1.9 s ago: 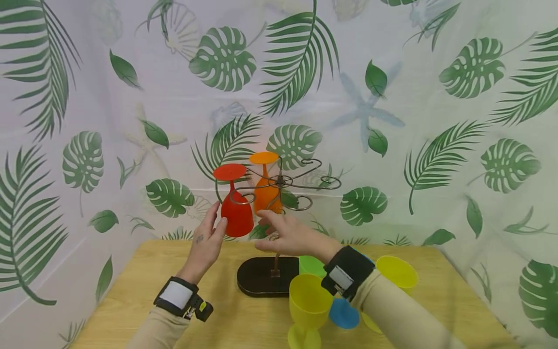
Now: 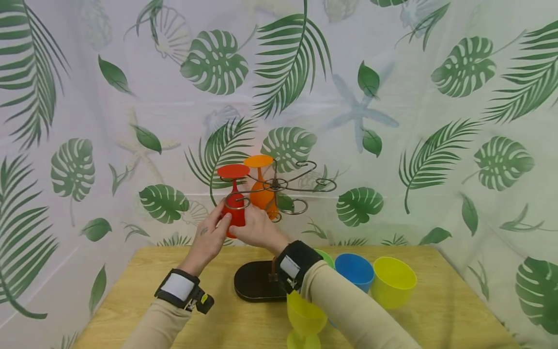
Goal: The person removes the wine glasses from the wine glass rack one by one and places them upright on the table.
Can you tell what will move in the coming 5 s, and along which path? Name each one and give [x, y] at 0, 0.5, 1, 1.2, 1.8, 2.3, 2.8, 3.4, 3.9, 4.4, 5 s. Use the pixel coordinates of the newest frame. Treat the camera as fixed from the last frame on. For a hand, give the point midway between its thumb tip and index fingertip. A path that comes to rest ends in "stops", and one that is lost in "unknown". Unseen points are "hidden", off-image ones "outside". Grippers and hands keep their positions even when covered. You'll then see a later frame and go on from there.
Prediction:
red plastic wine glass: [235, 206] [237, 208] [238, 210] [236, 214] [231, 220] [225, 226] [221, 237] [230, 252] [259, 265] [285, 274] [311, 291]
left hand: [242, 202] [244, 204] [244, 207] [242, 209] [237, 213] [236, 222] [235, 233] [243, 245] [268, 255] [292, 261] [310, 271]
right hand: [244, 213] [248, 215] [249, 218] [249, 219] [248, 220] [245, 227] [243, 239] [257, 251] [285, 262] [303, 275] [325, 285]

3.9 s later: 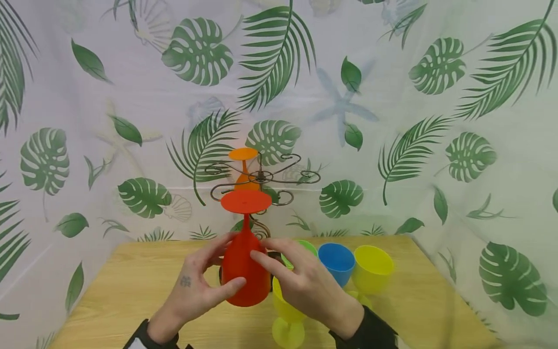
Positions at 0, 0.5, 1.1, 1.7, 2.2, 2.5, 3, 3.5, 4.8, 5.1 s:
red plastic wine glass: [246, 256] [271, 263] [296, 278] [315, 279] [331, 275] [343, 272] [346, 283] [338, 296] [333, 305] [333, 305]
left hand: [254, 246] [277, 251] [295, 260] [294, 256] [310, 251] [321, 253] [331, 268] [328, 277] [324, 284] [324, 284]
right hand: [271, 253] [288, 263] [309, 272] [327, 268] [341, 266] [348, 265] [348, 275] [341, 284] [337, 289] [336, 290]

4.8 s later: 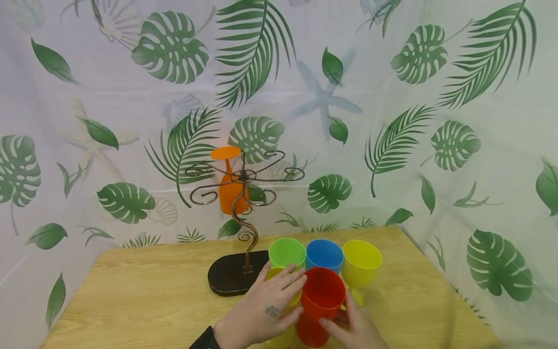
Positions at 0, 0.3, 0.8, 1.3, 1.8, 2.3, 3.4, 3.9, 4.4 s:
left hand: [312, 282] [312, 282] [303, 272] [266, 241] [240, 217] [233, 204] [237, 192] [237, 191] [243, 189]
right hand: [326, 286] [326, 287] [344, 285] [328, 254] [290, 216] [277, 198] [251, 184] unknown

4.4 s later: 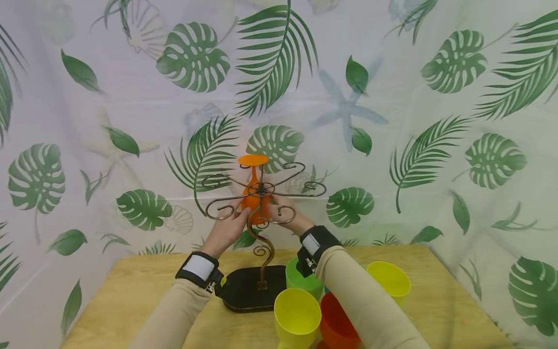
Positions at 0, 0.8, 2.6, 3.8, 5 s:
orange plastic wine glass: [255, 197] [254, 200] [230, 203] [209, 213] [211, 235]
left hand: [260, 198] [258, 199] [244, 201] [224, 208] [226, 228]
right hand: [275, 191] [275, 194] [270, 192] [272, 225] [238, 241]

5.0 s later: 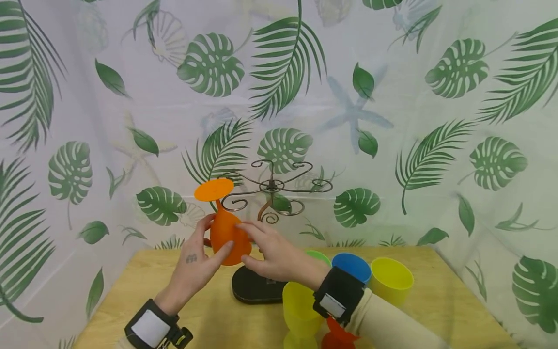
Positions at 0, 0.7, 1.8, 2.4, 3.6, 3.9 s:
orange plastic wine glass: [227, 229] [229, 239] [284, 267] [312, 281] [398, 287] [404, 288]
left hand: [239, 224] [242, 232] [290, 255] [315, 265] [360, 262] [372, 264]
right hand: [251, 236] [256, 247] [304, 273] [322, 283] [406, 280] [407, 282]

